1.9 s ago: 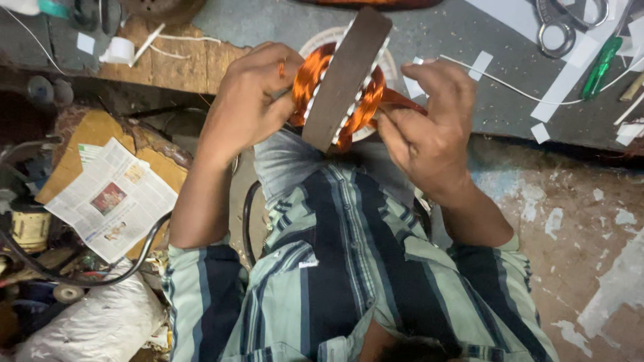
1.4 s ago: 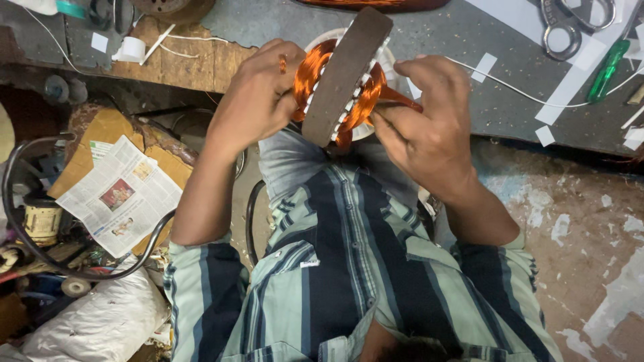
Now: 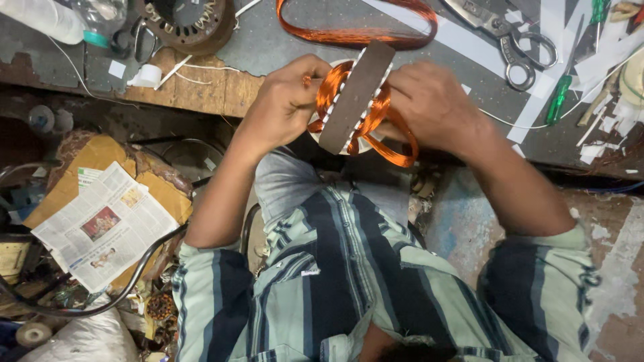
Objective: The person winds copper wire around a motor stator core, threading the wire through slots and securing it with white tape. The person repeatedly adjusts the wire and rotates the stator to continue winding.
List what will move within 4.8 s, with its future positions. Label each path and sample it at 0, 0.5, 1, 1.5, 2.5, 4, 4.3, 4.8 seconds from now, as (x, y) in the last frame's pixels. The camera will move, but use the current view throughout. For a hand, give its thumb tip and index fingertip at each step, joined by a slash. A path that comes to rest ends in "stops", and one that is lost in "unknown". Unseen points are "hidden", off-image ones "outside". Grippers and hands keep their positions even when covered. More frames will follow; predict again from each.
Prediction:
motor stator with copper windings: (355, 98) (357, 102) (351, 102) (350, 107) (347, 105) (339, 105) stops
small white insulation paper piece: hidden hidden hidden hidden hidden (438, 113) (442, 129) (442, 141)
left hand: (307, 101)/(322, 93) (326, 96)/(346, 69) (332, 100)/(333, 84) (330, 97)/(336, 79) (332, 100)/(328, 83) (339, 84)/(322, 84) (336, 88)/(322, 84) (332, 94)/(323, 84)
right hand: (387, 113)/(392, 101) (394, 104)/(394, 93) (384, 110)/(389, 99) (380, 117)/(393, 109) (389, 110)/(396, 104) (431, 148)/(441, 127) (425, 155)/(442, 141) (434, 156)/(451, 140)

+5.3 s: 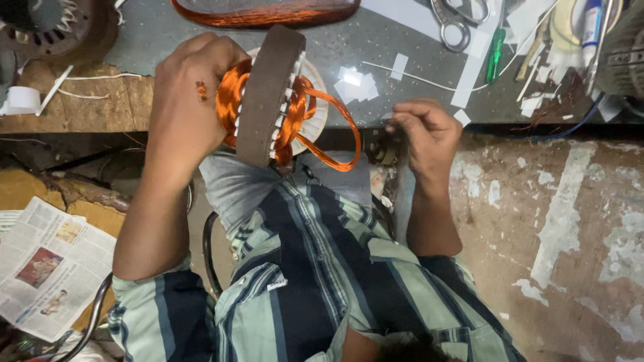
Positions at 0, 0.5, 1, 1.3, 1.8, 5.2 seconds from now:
motor stator with copper windings: (270, 97) (274, 98) (278, 95) (280, 86) (285, 88) (240, 98)
small white insulation paper piece: (389, 118) (381, 110) (368, 120) (331, 89) hidden hidden
left hand: (242, 86)/(236, 71) (235, 78)/(234, 68) (229, 80)/(236, 67) (239, 78)/(238, 68) (242, 79)/(237, 75) (176, 80)/(175, 75)
right hand: (402, 111)/(400, 107) (379, 121)/(384, 100) (367, 117)/(370, 114) (338, 102)/(346, 97) (323, 100)/(327, 94) (306, 105)/(299, 81)

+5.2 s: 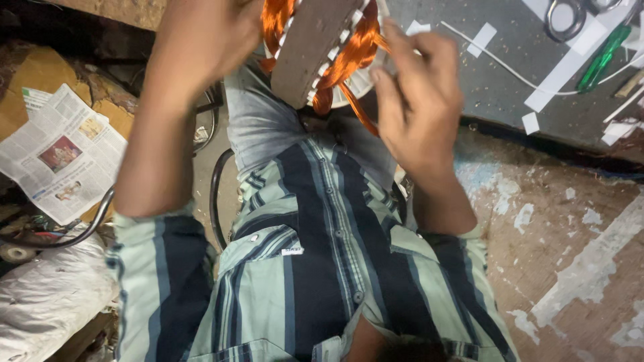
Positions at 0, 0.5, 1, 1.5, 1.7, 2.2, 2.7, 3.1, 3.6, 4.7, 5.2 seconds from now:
motor stator with copper windings: (317, 42) (333, 35) (344, 44) (357, 35) (364, 45) (374, 57) (380, 72) (379, 58) (458, 21) (382, 51) (370, 46)
left hand: (253, 1)/outside (321, 95)/(269, 36) (331, 79)/(300, 93) (270, 0)/outside (336, 22)/(341, 9) (310, 32)/(309, 16) (383, 170)/(383, 163) (391, 160)/(393, 156) (429, 139)/(428, 133) (387, 157)/(387, 147) (382, 153)/(378, 144)
right hand: (386, 71)/(391, 39) (380, 110)/(379, 84) (397, 106)/(399, 103) (384, 118)/(389, 101) (365, 112)/(366, 97) (392, 128)/(400, 107) (426, 162)/(421, 156) (430, 162)/(428, 162) (482, 118)/(474, 119) (429, 147)/(429, 132) (414, 173)/(430, 131)

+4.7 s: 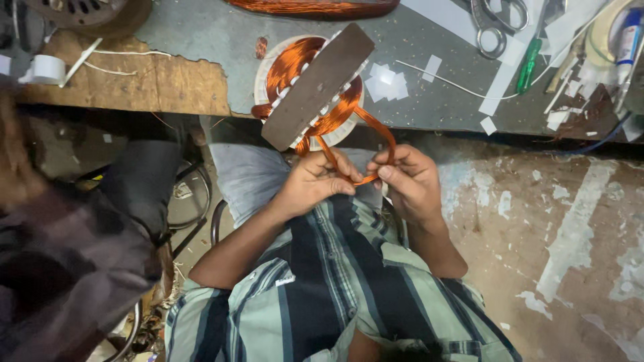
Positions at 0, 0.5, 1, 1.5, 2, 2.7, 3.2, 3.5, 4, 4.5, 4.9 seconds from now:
motor stator with copper windings: (317, 87) (305, 84) (305, 71) (301, 78) (310, 75) (308, 75) (313, 65) (308, 77) (308, 69) (306, 71) (299, 75)
left hand: (346, 183)/(344, 174) (340, 180)/(334, 172) (341, 230)/(370, 216) (344, 161)/(342, 151) (242, 129)/(232, 114) (230, 42)/(240, 35) (282, 55)/(299, 18) (292, 81)/(313, 35) (266, 76)/(277, 45) (258, 81)/(244, 79) (235, 90)/(214, 94)
right hand: (382, 167)/(378, 153) (376, 193)/(380, 150) (337, 208)/(322, 168) (371, 120)/(382, 102) (323, 148)/(319, 124) (341, 109)/(339, 97) (339, 105)/(337, 88) (331, 113)/(323, 91) (331, 106)/(341, 89) (336, 107)/(338, 92) (329, 111)/(333, 91)

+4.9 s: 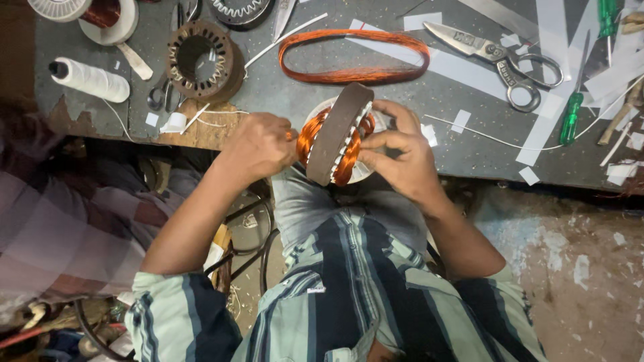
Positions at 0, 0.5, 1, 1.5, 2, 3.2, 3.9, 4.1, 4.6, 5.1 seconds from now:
small white insulation paper piece: hidden hidden hidden (433, 137) (446, 151) (370, 164) hidden hidden hidden hidden
left hand: (293, 146)/(277, 148) (298, 143)/(300, 134) (299, 158)/(294, 152) (330, 193)/(291, 169) (332, 199)/(302, 175) (333, 198)/(294, 173) (331, 190)/(300, 173) (330, 189)/(297, 173) (330, 189)/(307, 170) (320, 196)/(303, 173)
right hand: (360, 159)/(362, 145) (359, 156)/(366, 149) (361, 152)/(367, 146) (385, 184)/(385, 165) (433, 178)/(453, 158) (381, 176)/(378, 161) (362, 162)/(368, 159) stops

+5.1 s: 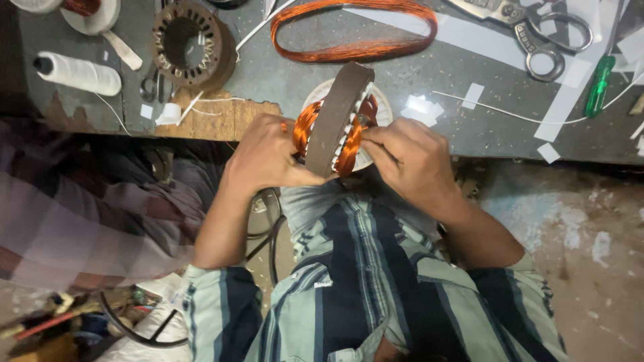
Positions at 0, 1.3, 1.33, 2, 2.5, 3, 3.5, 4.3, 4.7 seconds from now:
motor stator with copper windings: (337, 121) (338, 104) (338, 105) (337, 102) (340, 107) (336, 111) (328, 122) (347, 105) (351, 104)
left hand: (324, 177)/(305, 153) (328, 163)/(280, 68) (327, 160)/(279, 68) (306, 116)/(320, 96) (307, 126)/(324, 108) (307, 94)/(316, 83) (316, 111)/(316, 95) (333, 114)/(357, 36) (329, 101)/(338, 62)
right hand: (366, 143)/(371, 136) (368, 114)/(378, 86) (366, 115)/(378, 89) (361, 123)/(366, 113) (373, 136)/(369, 122) (375, 119)/(370, 110) (360, 117)/(370, 64) (374, 124)/(392, 33) (379, 109)/(410, 56)

